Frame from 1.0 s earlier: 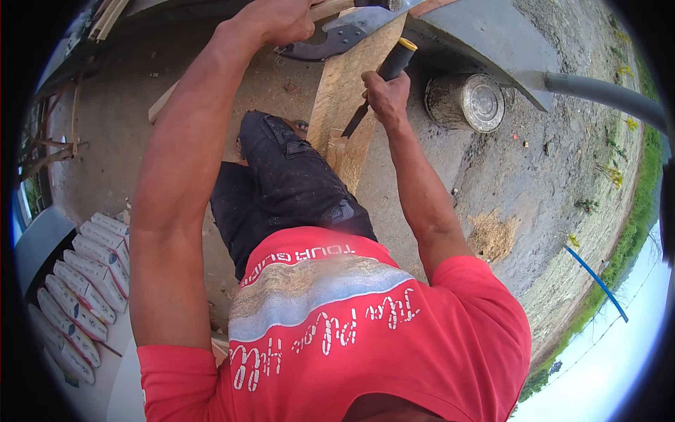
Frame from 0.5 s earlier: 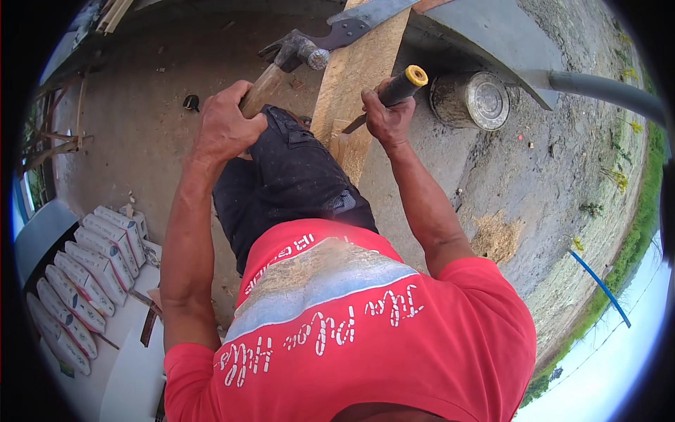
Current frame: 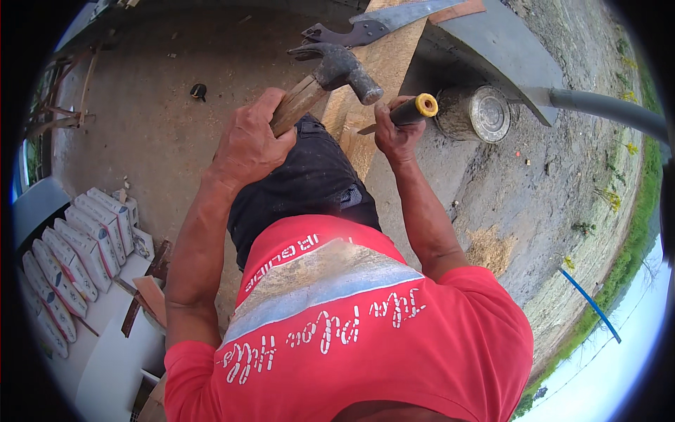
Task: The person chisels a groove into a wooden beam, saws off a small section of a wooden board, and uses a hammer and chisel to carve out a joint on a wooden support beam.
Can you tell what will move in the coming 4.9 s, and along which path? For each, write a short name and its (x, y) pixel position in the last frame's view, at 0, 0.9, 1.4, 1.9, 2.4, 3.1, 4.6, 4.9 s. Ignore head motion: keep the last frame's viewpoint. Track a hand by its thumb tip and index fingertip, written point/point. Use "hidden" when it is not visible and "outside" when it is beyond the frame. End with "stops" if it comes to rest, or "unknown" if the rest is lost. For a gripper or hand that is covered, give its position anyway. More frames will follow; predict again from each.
claw hammer with wooden handle: (298, 102) (319, 113) (341, 97) (303, 109) (278, 118) (264, 125) (217, 58) (241, 29)
chisel with black and yellow handle: (401, 115) (386, 113) (405, 103) (385, 94) (380, 130) (356, 129) (325, 62) (327, 62)
left hand: (289, 128)/(285, 101) (304, 145)/(300, 108) (297, 132)/(303, 93) (281, 145)/(276, 109) (268, 150)/(260, 118) (256, 154)/(249, 128) (226, 76)/(222, 61) (249, 45)/(249, 38)
right hand: (378, 106)/(390, 107) (367, 110)/(376, 94) (384, 94)/(388, 91) (357, 85)/(364, 82) (357, 122)/(374, 120) (363, 136)/(361, 127) (308, 64)/(314, 55) (311, 62)/(318, 56)

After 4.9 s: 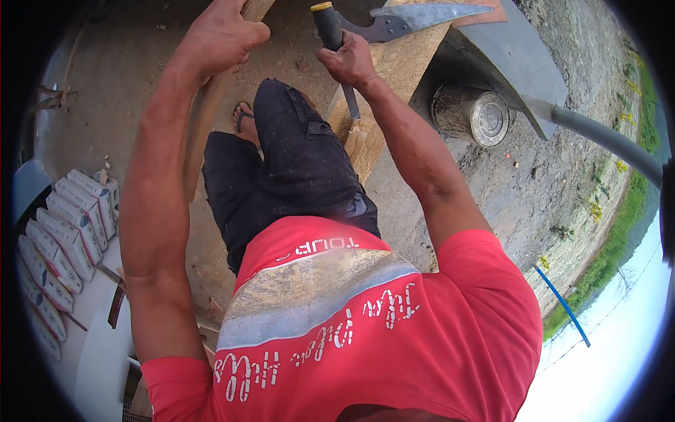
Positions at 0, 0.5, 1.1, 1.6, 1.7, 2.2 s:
claw hammer with wooden handle: (251, 13) (286, 32) (307, 12) outside outside outside
chisel with black and yellow handle: (339, 55) (336, 58) (379, 53) (378, 55) (377, 53) (374, 51)
left hand: (260, 33)/(259, 23) (273, 52)/(270, 42) (296, 33)/(289, 18) (347, 14)/(338, 7) (342, 11)/(336, 2) (344, 11)/(340, 6)
right hand: (322, 54)/(329, 48) (322, 53)/(330, 51) (364, 44)/(371, 43) (365, 44)/(373, 44) (366, 43)/(373, 44) (364, 44)/(367, 43)

